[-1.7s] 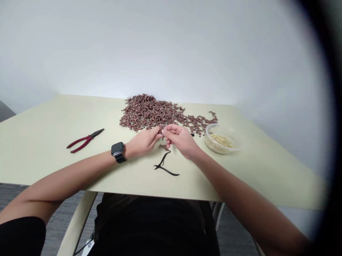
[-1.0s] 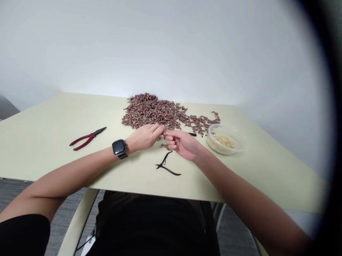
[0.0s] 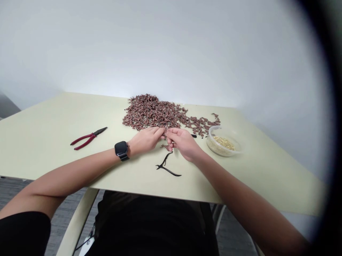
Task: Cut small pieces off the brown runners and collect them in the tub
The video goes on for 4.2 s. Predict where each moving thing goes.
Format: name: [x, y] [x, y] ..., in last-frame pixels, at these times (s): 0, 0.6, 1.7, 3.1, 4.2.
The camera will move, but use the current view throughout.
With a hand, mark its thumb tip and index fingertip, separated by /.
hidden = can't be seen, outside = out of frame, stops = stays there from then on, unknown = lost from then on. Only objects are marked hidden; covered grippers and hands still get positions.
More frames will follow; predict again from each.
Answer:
right hand: [165, 132]/[168, 138] [168, 136]/[169, 141] [166, 138]/[166, 141] [168, 139]/[170, 144] [168, 136]/[169, 144]

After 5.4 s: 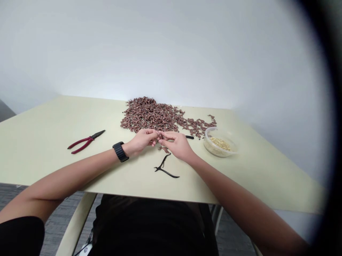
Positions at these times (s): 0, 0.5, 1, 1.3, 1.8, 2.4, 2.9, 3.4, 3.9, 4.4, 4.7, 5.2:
left hand: [161, 134]/[159, 139] [160, 137]/[159, 140] [160, 137]/[158, 140] [159, 139]/[157, 140] [159, 136]/[158, 141] [157, 139]/[157, 144] [160, 140]/[156, 147] [160, 135]/[158, 140] [160, 135]/[155, 138] [158, 136]/[154, 139] [159, 136]/[155, 139] [161, 138]/[157, 140]
right hand: [161, 141]/[157, 135] [163, 140]/[157, 131] [163, 141]/[157, 133] [161, 141]/[156, 140] [161, 140]/[158, 132] [161, 141]/[157, 132] [159, 141]/[157, 142] [161, 138]/[158, 134] [162, 140]/[159, 129] [161, 141]/[157, 131] [161, 141]/[157, 131] [159, 140]/[155, 138]

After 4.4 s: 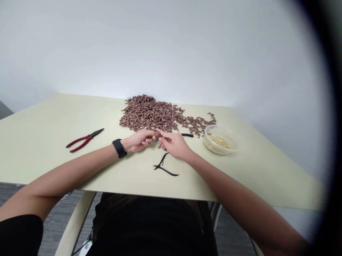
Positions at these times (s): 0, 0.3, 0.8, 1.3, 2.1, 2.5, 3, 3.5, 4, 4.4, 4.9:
small brown bead cluster: [157, 134] [157, 133] [160, 133] [159, 132] [159, 133] [157, 136] [118, 124] [90, 116] stops
small brown bead cluster: [159, 147] [159, 147] [159, 147] [159, 147] [159, 147] [159, 147] [159, 147] [159, 147] [159, 147] [164, 146] [163, 141]
right hand: [161, 139]/[157, 129] [161, 139]/[157, 130] [159, 139]/[154, 136] [159, 138]/[156, 132] [159, 138]/[155, 138] [160, 136]/[161, 126] unknown

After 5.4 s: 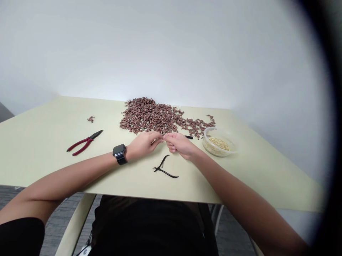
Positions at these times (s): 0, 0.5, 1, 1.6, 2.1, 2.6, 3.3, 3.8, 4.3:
left hand: [161, 140]/[162, 141] [159, 139]/[161, 139] [160, 135]/[161, 137] [159, 138]/[161, 139] [159, 137]/[163, 133] [161, 137]/[155, 143] stops
right hand: [162, 138]/[168, 142] [161, 138]/[164, 140] [162, 137]/[163, 138] [162, 139]/[167, 141] [161, 138]/[162, 140] [164, 134]/[166, 135] [163, 137]/[164, 138] stops

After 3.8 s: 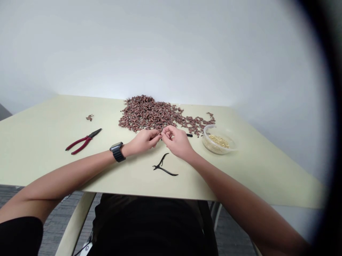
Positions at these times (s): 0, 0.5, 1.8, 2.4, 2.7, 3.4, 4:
left hand: [161, 137]/[156, 143] [160, 139]/[157, 143] [160, 138]/[159, 140] [159, 140]/[158, 140] [159, 139]/[159, 140] [166, 136]/[164, 141] [166, 137]/[165, 141]
right hand: [163, 135]/[164, 136] [163, 135]/[164, 137] [185, 117]/[183, 119] [211, 137]/[210, 137] [212, 134]/[211, 134] [166, 133]/[165, 135] [166, 133]/[164, 135]

